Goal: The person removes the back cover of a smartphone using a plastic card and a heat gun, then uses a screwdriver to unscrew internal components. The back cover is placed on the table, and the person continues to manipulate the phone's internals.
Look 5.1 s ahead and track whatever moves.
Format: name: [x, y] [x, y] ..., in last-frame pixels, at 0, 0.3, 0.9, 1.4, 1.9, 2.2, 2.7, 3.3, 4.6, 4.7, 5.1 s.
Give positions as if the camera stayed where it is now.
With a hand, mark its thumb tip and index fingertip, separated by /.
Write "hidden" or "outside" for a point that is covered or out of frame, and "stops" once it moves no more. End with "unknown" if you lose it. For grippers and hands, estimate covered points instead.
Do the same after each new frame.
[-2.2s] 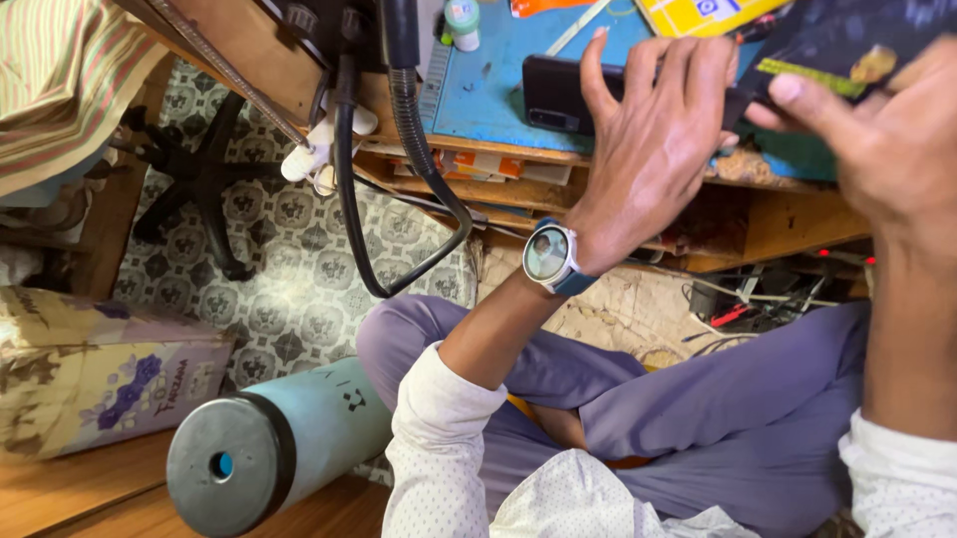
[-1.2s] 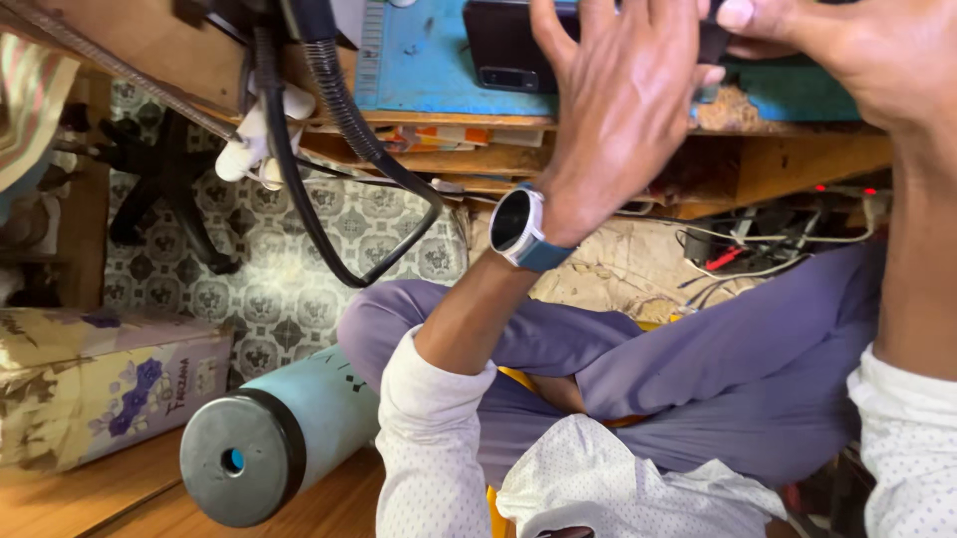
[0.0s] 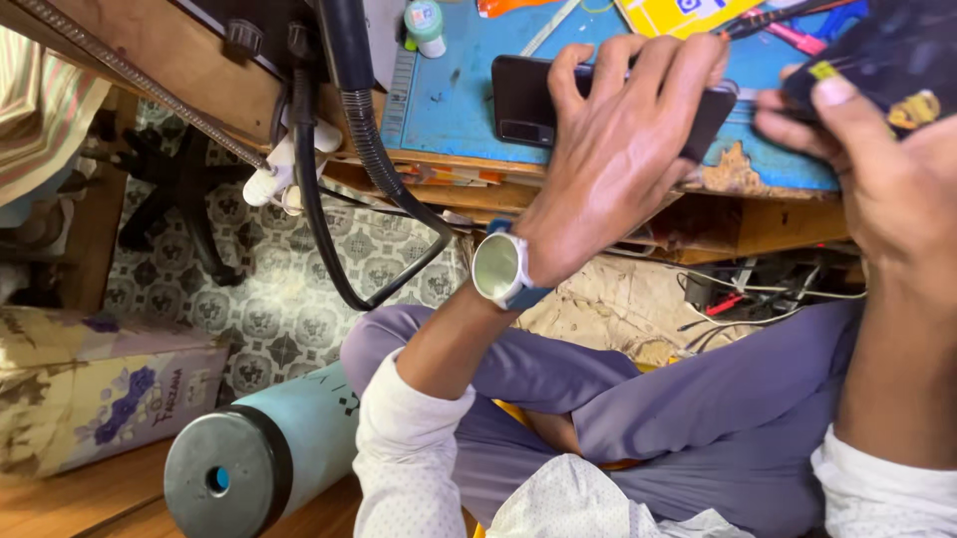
dark smartphone body: [610, 108] [604, 107] [603, 101] [607, 93] [616, 30] [627, 30] outside [660, 248] [596, 397] [598, 419] [611, 453]
dark phone back cover: [610, 108] [604, 107] [603, 101] [607, 93] [616, 34] [623, 35] outside [654, 252] [589, 398] [592, 420] [606, 452]
black printed plastic card: [890, 57] [869, 50] [845, 68] [853, 75] outside outside outside [848, 163] [666, 314] [678, 341] [704, 387]
left hand: [685, 161]/[718, 50] [662, 136]/[704, 48] [673, 153]/[706, 6] [681, 147]/[717, 21] outside outside outside [713, 252]/[610, 208] [607, 382]/[561, 333] [610, 407]/[571, 375] [623, 444]/[586, 412]
right hand: [830, 99]/[822, 85] [769, 113]/[781, 100] [721, 126]/[778, 84] [767, 120]/[808, 108] [789, 21]/outside [691, 20]/outside [721, 3]/outside [743, 185]/[761, 164] [610, 355]/[627, 339] [606, 379]/[622, 369] [622, 415]/[629, 408]

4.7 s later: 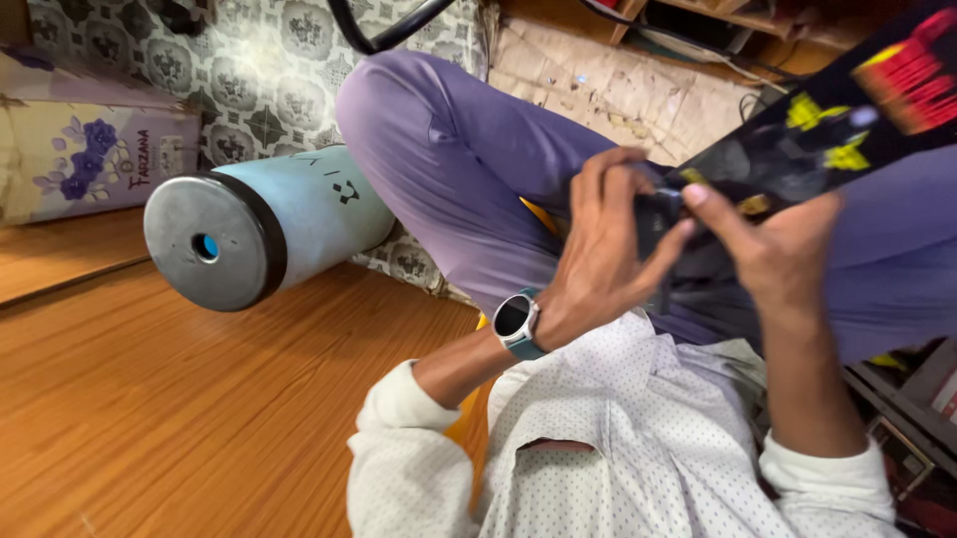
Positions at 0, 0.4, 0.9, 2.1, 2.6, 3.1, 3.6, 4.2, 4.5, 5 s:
dark smartphone body: [662, 239] [669, 280] [629, 306] [632, 303] [629, 312] [622, 309] [622, 307] [621, 308] [599, 301] [560, 215]
dark phone back cover: [655, 239] [663, 280] [624, 306] [628, 305] [625, 314] [618, 310] [618, 309] [616, 310] [595, 303] [556, 217]
black printed plastic card: [830, 131] [835, 204] [753, 214] [720, 198] [661, 201] [722, 218] [704, 207] [718, 230] [700, 197] [615, 148]
left hand: [681, 227]/[641, 178] [684, 273]/[655, 225] [644, 289]/[616, 257] [652, 309]/[624, 264] [648, 311]/[615, 276] [642, 310]/[619, 285] [645, 314]/[615, 279] [640, 310]/[620, 274] [610, 252]/[577, 231] [554, 151]/[534, 153]
right hand: [693, 186]/[717, 174] [696, 236]/[706, 230] [664, 264]/[667, 253] [654, 264]/[665, 251] [648, 282]/[676, 258] [650, 296]/[663, 279] [652, 288]/[700, 289] [645, 303]/[654, 281] [636, 268]/[636, 255] [574, 169]/[605, 143]

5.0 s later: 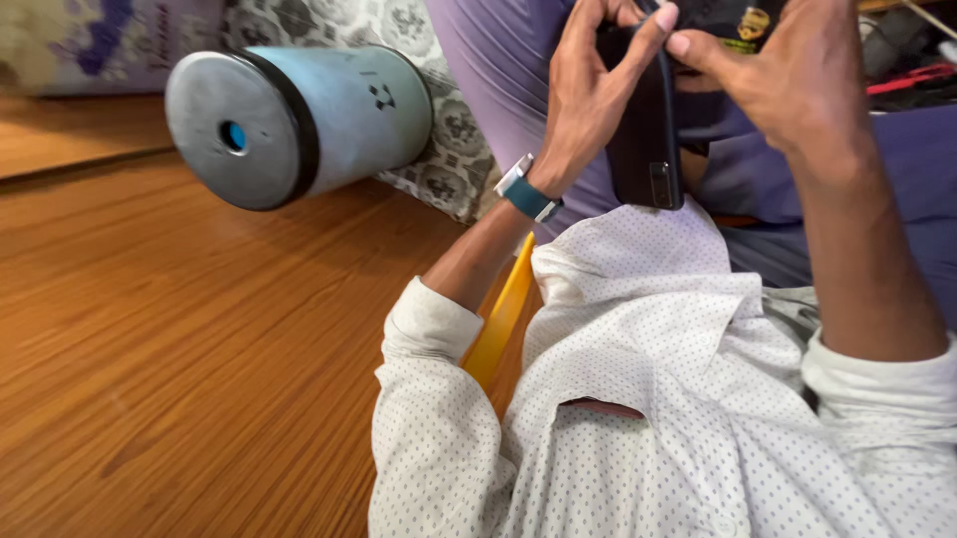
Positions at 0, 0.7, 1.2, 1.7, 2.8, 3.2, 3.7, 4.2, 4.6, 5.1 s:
dark smartphone body: [648, 108] [654, 100] [660, 98] [666, 101] [674, 94] [676, 108] [681, 106] stops
dark phone back cover: [641, 111] [648, 103] [653, 102] [659, 104] [668, 98] [667, 112] [672, 110] stops
black printed plastic card: [740, 18] outside [812, 4] [821, 3] [872, 44] [834, 25] [836, 39] [834, 62] [827, 52] [831, 54]
left hand: [662, 20]/[631, 28] [659, 8]/[643, 20] [670, 16]/[655, 26] [665, 34]/[660, 22] [660, 72]/[691, 13] [705, 61]/[676, 25] [688, 71]/[670, 58] [691, 71]/[669, 55] [691, 77]/[667, 66] [690, 81]/[671, 68]
right hand: [683, 44]/[727, 13] [705, 15]/[720, 6] [702, 57]/[736, 47] [706, 65]/[788, 33] [754, 93]/[802, 67] [724, 101]/[734, 87] [729, 110]/[742, 102] [741, 129]/[753, 118] [716, 118]/[730, 107] [721, 119]/[736, 103]

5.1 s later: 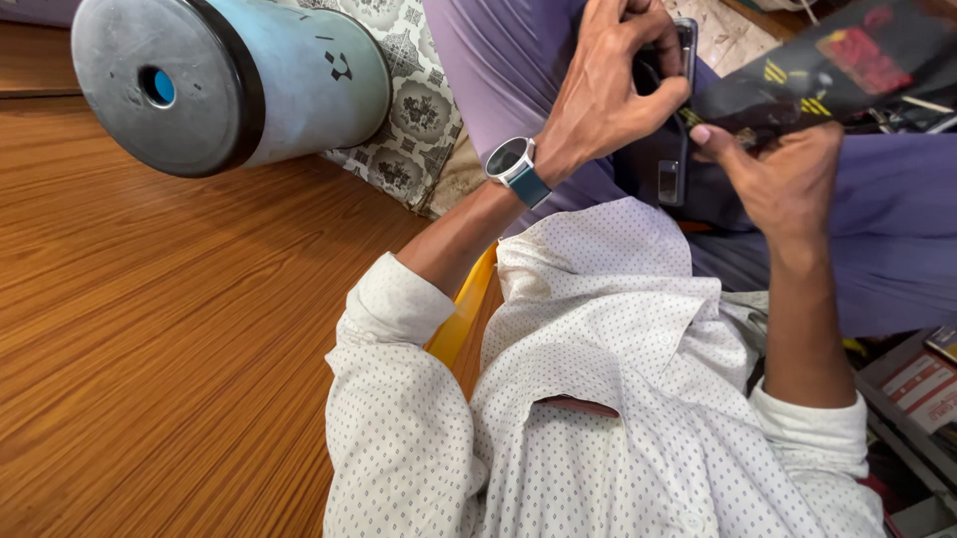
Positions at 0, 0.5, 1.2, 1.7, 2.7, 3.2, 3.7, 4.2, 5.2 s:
dark smartphone body: [670, 114] [670, 117] [675, 121] [676, 126] [698, 155] [707, 167] [779, 152] [717, 148] [716, 90]
dark phone back cover: [658, 120] [659, 123] [663, 127] [664, 132] [681, 156] [688, 166] [763, 156] [703, 148] [693, 97]
black printed plastic card: [815, 78] [835, 122] [830, 119] [819, 168] [847, 59] [830, 116] [904, 179] [812, 117] [810, 55]
left hand: [677, 88]/[659, 71] [677, 95]/[661, 72] [675, 101]/[664, 73] [671, 104]/[665, 76] [742, 216]/[751, 215] [710, 277]/[747, 272] [764, 107]/outside [740, 130]/[731, 8] [695, 70]/[695, 15]
right hand: [702, 130]/[718, 115] [731, 149]/[741, 137] [711, 151]/[722, 146] [720, 207]/[761, 180] [835, 185]/[790, 157] [746, 258]/[762, 231] [772, 217]/[794, 201] [706, 208]/[723, 166] [674, 148]/[706, 116]

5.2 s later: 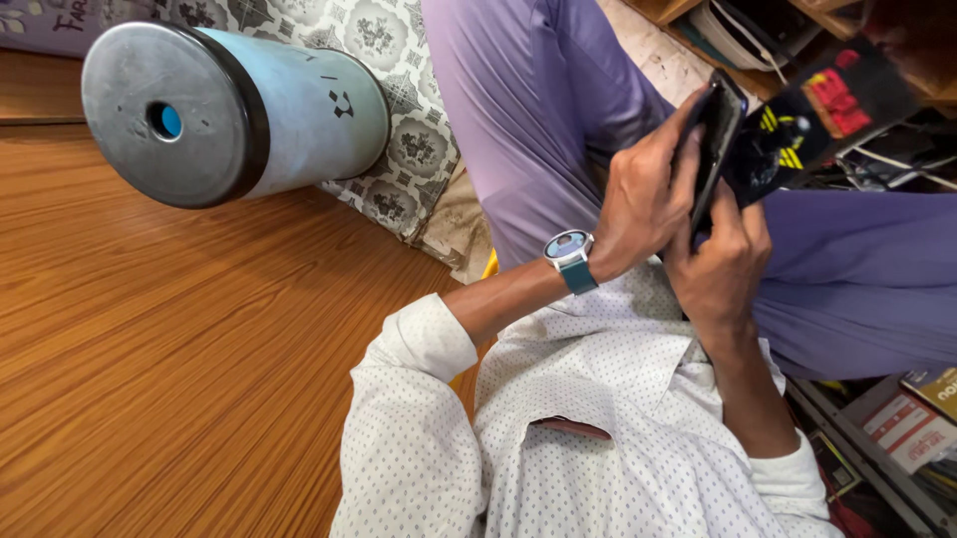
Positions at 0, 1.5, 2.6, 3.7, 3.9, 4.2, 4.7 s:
dark smartphone body: [715, 152] [774, 178] [797, 181] [777, 176] [774, 175] [773, 180] [735, 191]
dark phone back cover: [694, 157] [689, 171] [702, 178] [697, 179] [691, 177] [689, 182] [672, 215]
black printed plastic card: [800, 127] [886, 126] [866, 79] [912, 78] [903, 82] [902, 88] [915, 141]
left hand: [697, 134]/[697, 86] [725, 131]/[723, 114] [754, 114]/[717, 136] [755, 95]/[761, 61] [764, 99]/[759, 66] [754, 98]/[754, 73] [713, 128]/[711, 73]
right hand: [675, 201]/[705, 174] [773, 211]/[764, 220] [812, 166]/[791, 172] [769, 180]/[776, 188] [765, 182]/[778, 192] [767, 186]/[776, 191] [825, 148]/[866, 130]

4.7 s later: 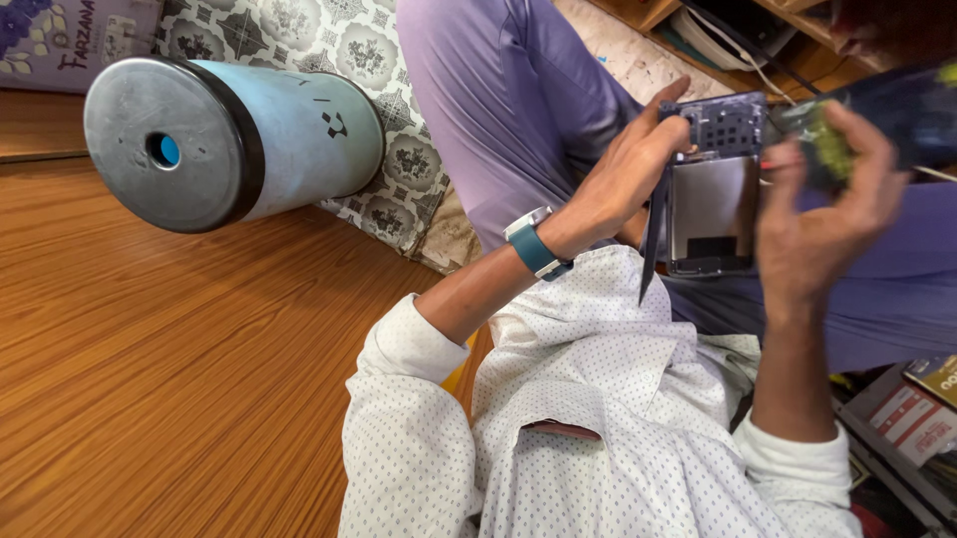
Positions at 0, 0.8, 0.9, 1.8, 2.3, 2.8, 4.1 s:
dark smartphone body: [713, 185] [717, 179] [722, 170] [757, 131] [784, 94] [831, 99] [845, 114]
dark phone back cover: [655, 212] [654, 215] [656, 208] [678, 169] [712, 119] [727, 109] [722, 113]
left hand: [685, 126]/[682, 73] [711, 82]/[695, 67] [720, 65]/[700, 65] [737, 42]/[718, 14] [759, 28]/outside [778, 13]/outside [770, 27]/[765, 28]
right hand: [791, 139]/[829, 120] [754, 105]/[763, 89] [741, 92]/[757, 77] outside [788, 95]/[828, 62] [854, 75]/[920, 14] [874, 72]/[921, 27]

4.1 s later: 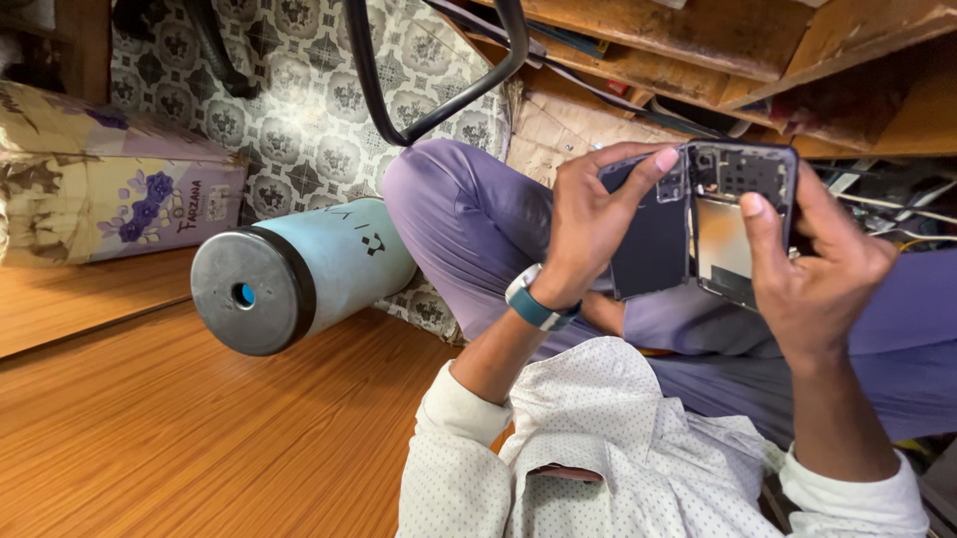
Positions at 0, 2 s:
dark smartphone body: [739, 227] [811, 243]
right hand: [753, 193]/[779, 157] [848, 200]/[854, 156]

